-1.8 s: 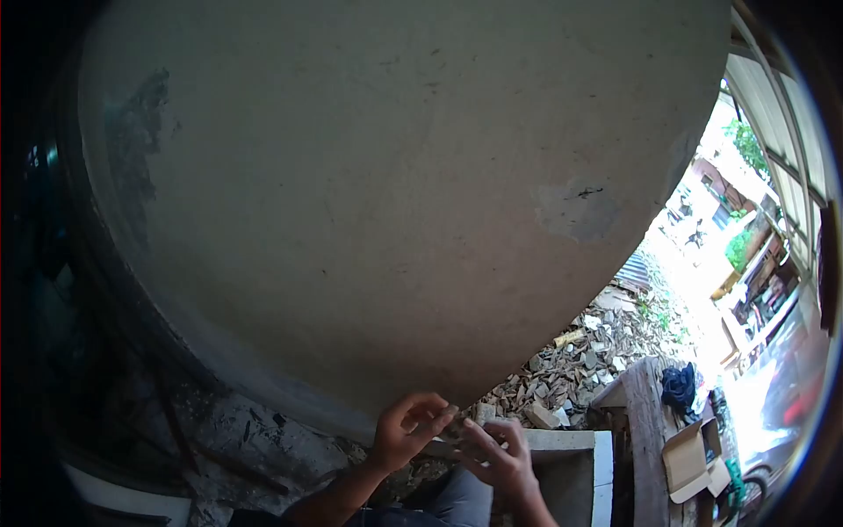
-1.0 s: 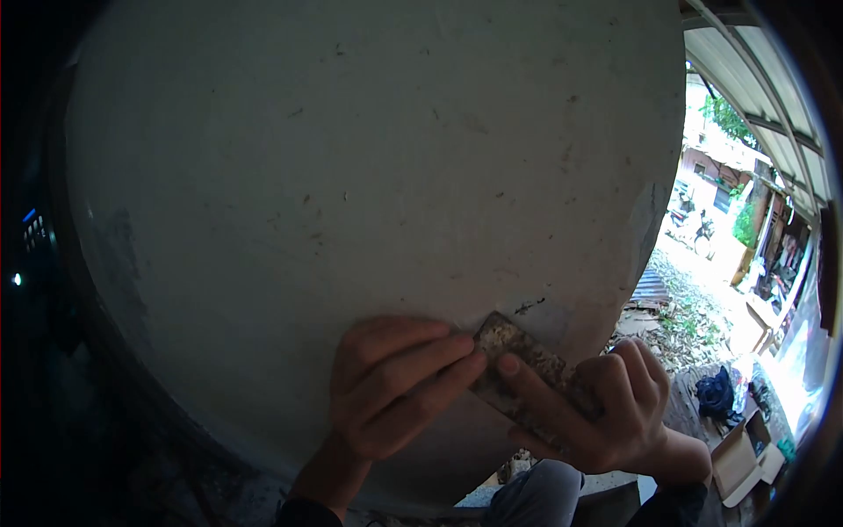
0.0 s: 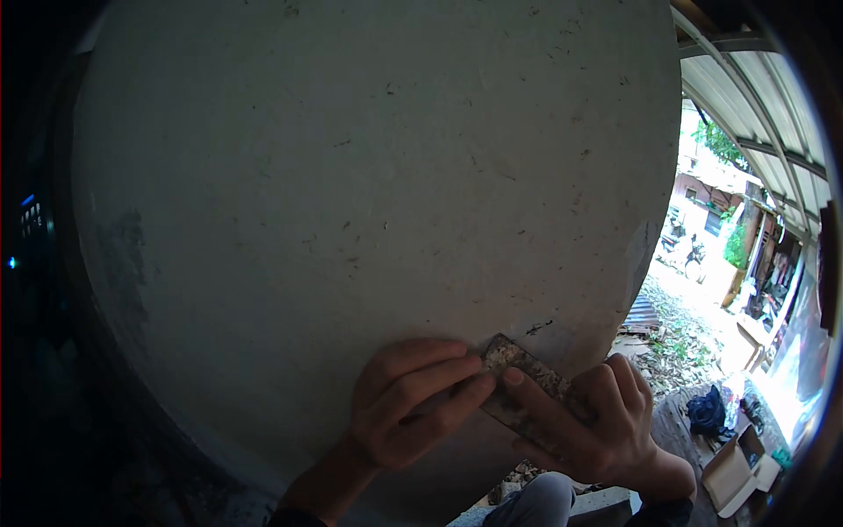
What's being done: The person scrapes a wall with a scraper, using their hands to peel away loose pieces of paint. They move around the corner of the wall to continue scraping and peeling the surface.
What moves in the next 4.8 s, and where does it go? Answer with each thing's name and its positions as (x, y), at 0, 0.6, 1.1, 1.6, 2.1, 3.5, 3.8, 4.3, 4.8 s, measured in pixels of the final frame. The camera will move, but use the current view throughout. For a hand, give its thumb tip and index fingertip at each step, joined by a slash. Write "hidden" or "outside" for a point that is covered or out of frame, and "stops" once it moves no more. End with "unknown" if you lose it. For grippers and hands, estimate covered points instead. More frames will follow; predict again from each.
rectangular metal scraper: (531, 391) (526, 386) (536, 379) (536, 392) (570, 390) (617, 415) (644, 389) (564, 390) (507, 380)
left hand: (475, 391)/(486, 383) (474, 387)/(480, 380) (473, 385)/(488, 373) (473, 387)/(489, 380) (473, 391)/(491, 380) (396, 447)/(406, 441) (395, 442)/(410, 437) (399, 470)/(422, 468) (373, 472)/(384, 464)
right hand: (512, 432)/(510, 379) (504, 426)/(505, 372) (507, 423)/(514, 372) (513, 436)/(519, 381) (550, 432)/(567, 373) (624, 445)/(615, 422) (647, 425)/(648, 386) (564, 418)/(558, 367) (514, 401)/(490, 370)

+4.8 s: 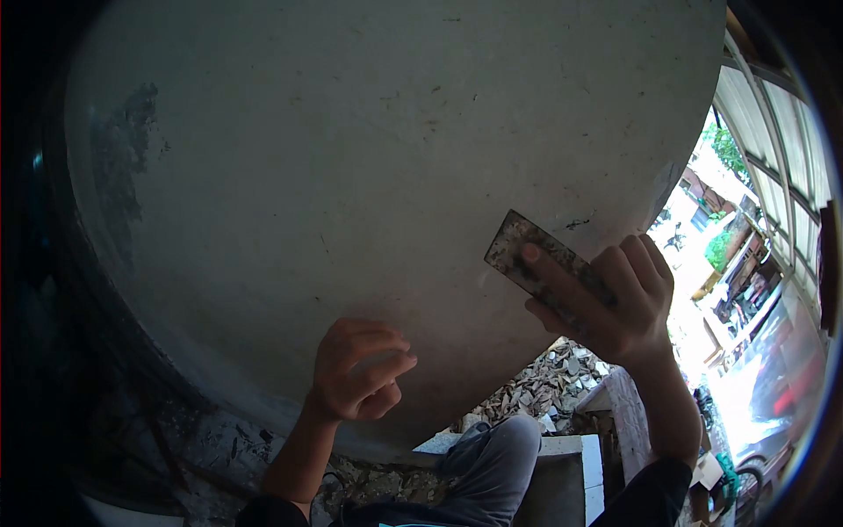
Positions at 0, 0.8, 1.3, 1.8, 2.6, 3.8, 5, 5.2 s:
rectangular metal scraper: (547, 270) (561, 267) (580, 274) (589, 262) (591, 262) (587, 273) (548, 265) (545, 301)
left hand: (391, 367)/(405, 358) (371, 361)/(381, 354) (374, 359)/(384, 352) (356, 366)/(367, 358) (342, 431)/(347, 426) (308, 441)/(313, 434) (315, 454)/(318, 451) (326, 455)/(329, 453)
right hand: (545, 294)/(538, 254) (556, 301)/(551, 255) (567, 322)/(573, 262) (586, 307)/(579, 251) (581, 290)/(577, 256) (557, 292)/(577, 269) (527, 288)/(544, 259) (518, 321)/(534, 298)

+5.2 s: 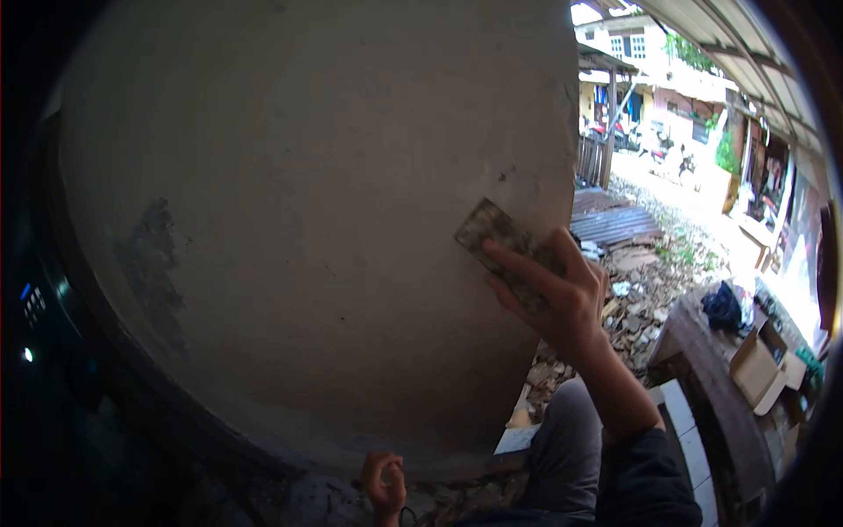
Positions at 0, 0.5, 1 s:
rectangular metal scraper: (510, 250) (512, 235) (520, 410)
right hand: (497, 277)/(494, 250) (509, 263)/(498, 230) (520, 425)/(502, 401)

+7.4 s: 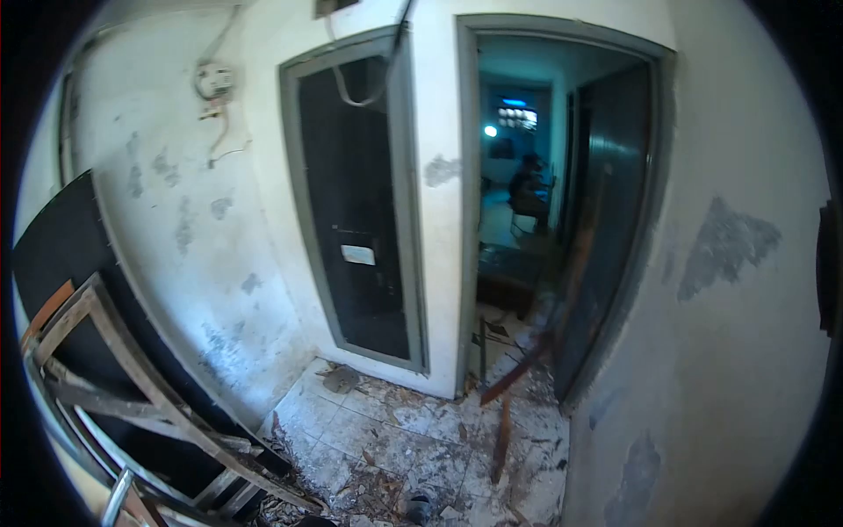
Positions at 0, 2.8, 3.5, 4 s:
left hand: (518, 525)/(532, 515) outside unknown

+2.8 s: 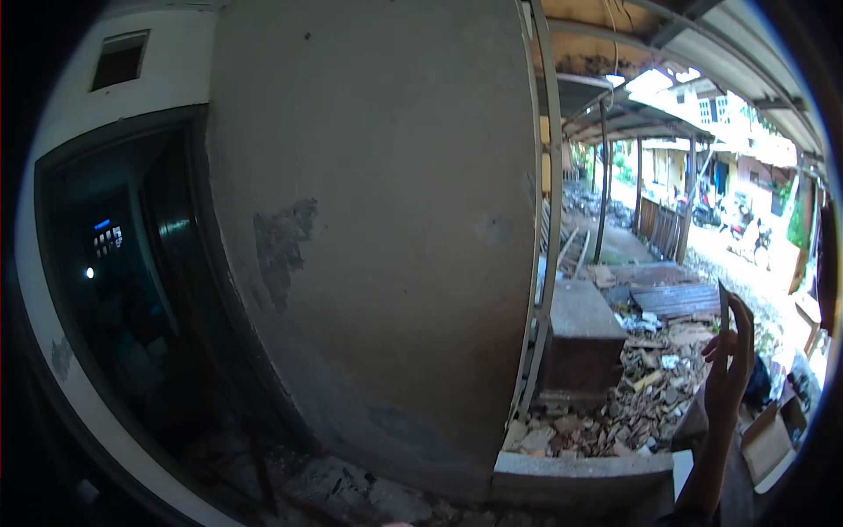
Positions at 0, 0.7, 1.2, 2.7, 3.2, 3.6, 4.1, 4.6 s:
rectangular metal scraper: (723, 316) (660, 354) (536, 436) (559, 292) (542, 267) (564, 262) (552, 256) (538, 250)
left hand: outside (440, 185)/(452, 179) (537, 139)/(522, 102) (520, 131)/(519, 103) (520, 131)/(519, 104) unknown
right hand: (722, 332)/(725, 300) (658, 367)/(658, 340) (536, 444)/(538, 431) (556, 289)/(553, 274) (543, 268)/(542, 258) (564, 261)/(565, 252) (551, 256)/(550, 250) (543, 256)/(540, 246)

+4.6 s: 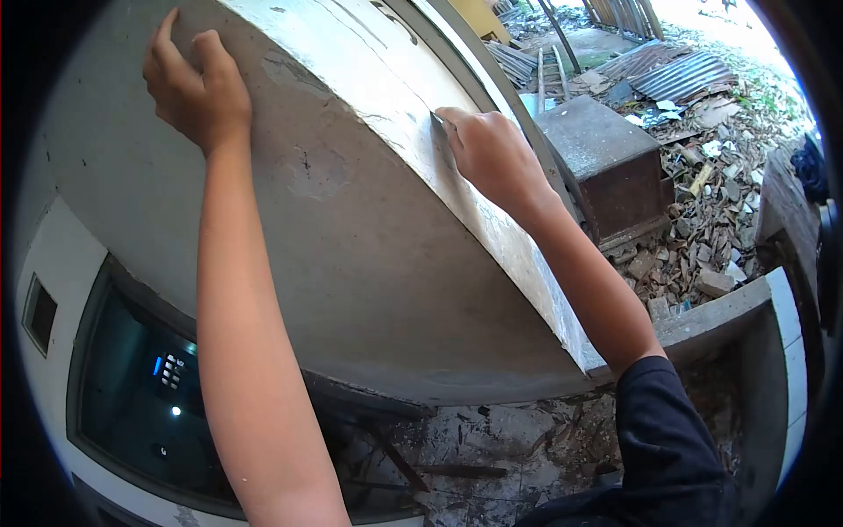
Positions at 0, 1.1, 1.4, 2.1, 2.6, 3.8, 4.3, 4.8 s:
rectangular metal scraper: (445, 126) (622, 385) (611, 426) (586, 250) (493, 142) (474, 100) (434, 39) (411, 93)
left hand: (203, 31)/(178, 9) (242, 13)/(222, 3) (242, 14)/(259, 1) (242, 35)/(254, 22) (252, 33)/(241, 21) (246, 31)/(248, 26) (243, 38)/(247, 30) (241, 45)/(250, 29)
right hand: (456, 131)/(446, 117) (621, 386)/(622, 380) (607, 424)/(610, 419) (591, 237)/(591, 233) (492, 131)/(488, 128) (466, 92)/(449, 83) (439, 34)/(436, 28) (444, 126)/(419, 112)

